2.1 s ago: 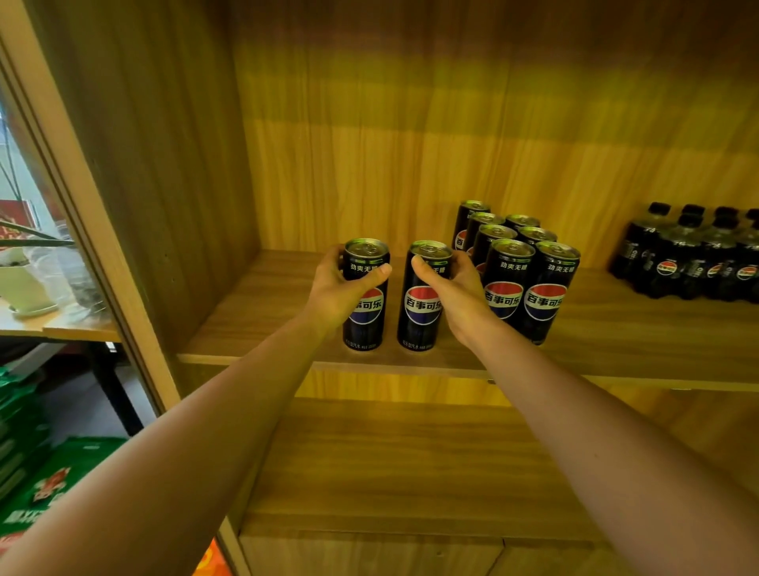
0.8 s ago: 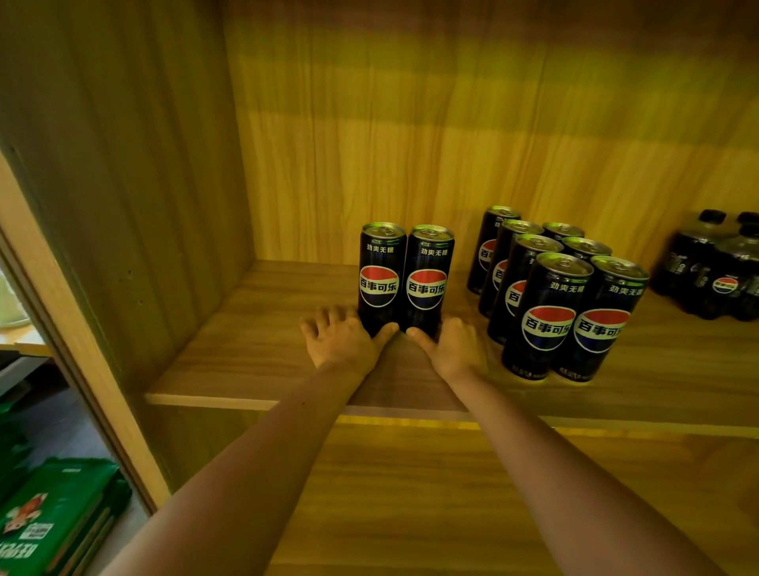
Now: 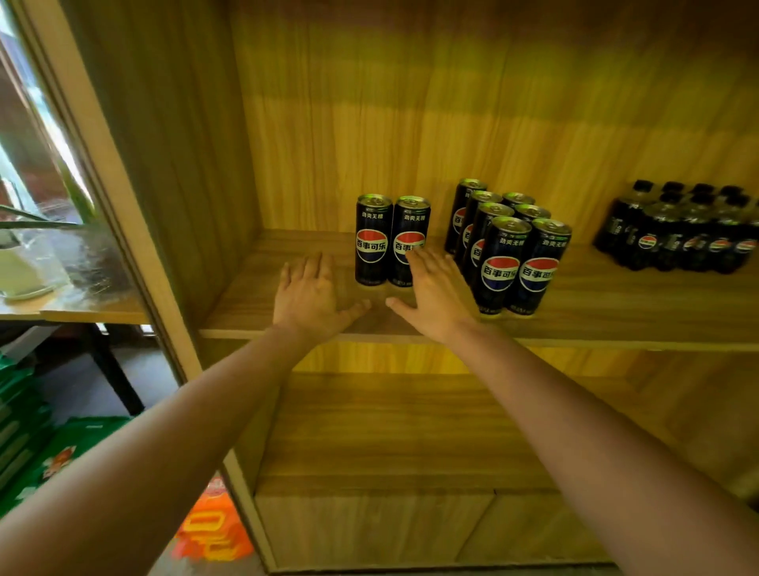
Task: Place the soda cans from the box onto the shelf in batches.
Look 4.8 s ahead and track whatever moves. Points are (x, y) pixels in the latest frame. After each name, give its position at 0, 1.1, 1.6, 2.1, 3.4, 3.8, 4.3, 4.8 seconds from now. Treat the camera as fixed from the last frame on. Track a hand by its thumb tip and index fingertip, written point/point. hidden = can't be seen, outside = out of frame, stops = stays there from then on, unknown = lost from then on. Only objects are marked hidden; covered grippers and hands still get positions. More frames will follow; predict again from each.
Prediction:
black Pepsi can: hidden outside outside outside outside outside (359, 385) (371, 267)
black Pepsi can: hidden outside outside outside outside outside (437, 376) (419, 266)
left hand: (368, 300)/(326, 246) outside outside outside outside outside/(245, 518) (407, 351)/(360, 290) (407, 253)/(375, 227)
right hand: (383, 296)/(408, 243) outside outside outside outside outside/(321, 536) (409, 345)/(428, 286) (406, 248)/(419, 219)

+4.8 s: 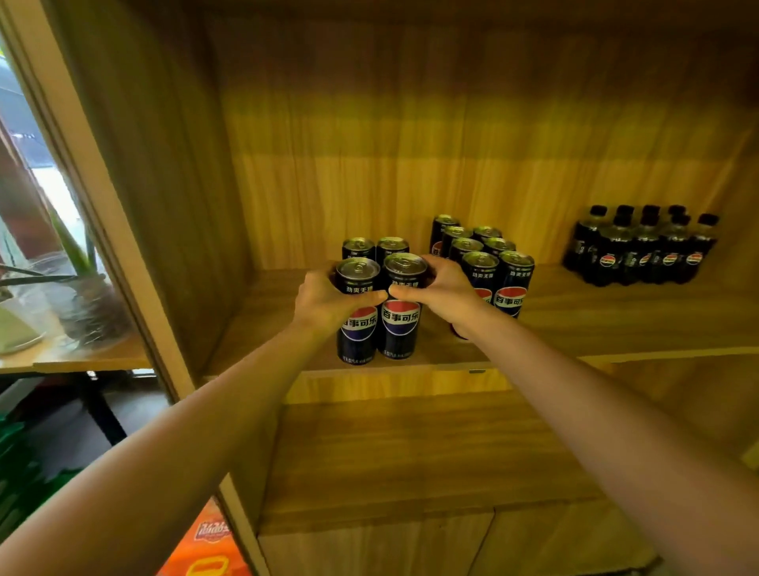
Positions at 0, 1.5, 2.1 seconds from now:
black Pepsi can: (358, 311) (362, 298) (360, 295)
left hand: (389, 295)/(360, 272) (369, 334)/(345, 319) (366, 334)/(332, 310)
right hand: (388, 291)/(398, 263) (387, 333)/(402, 323) (388, 328)/(409, 305)

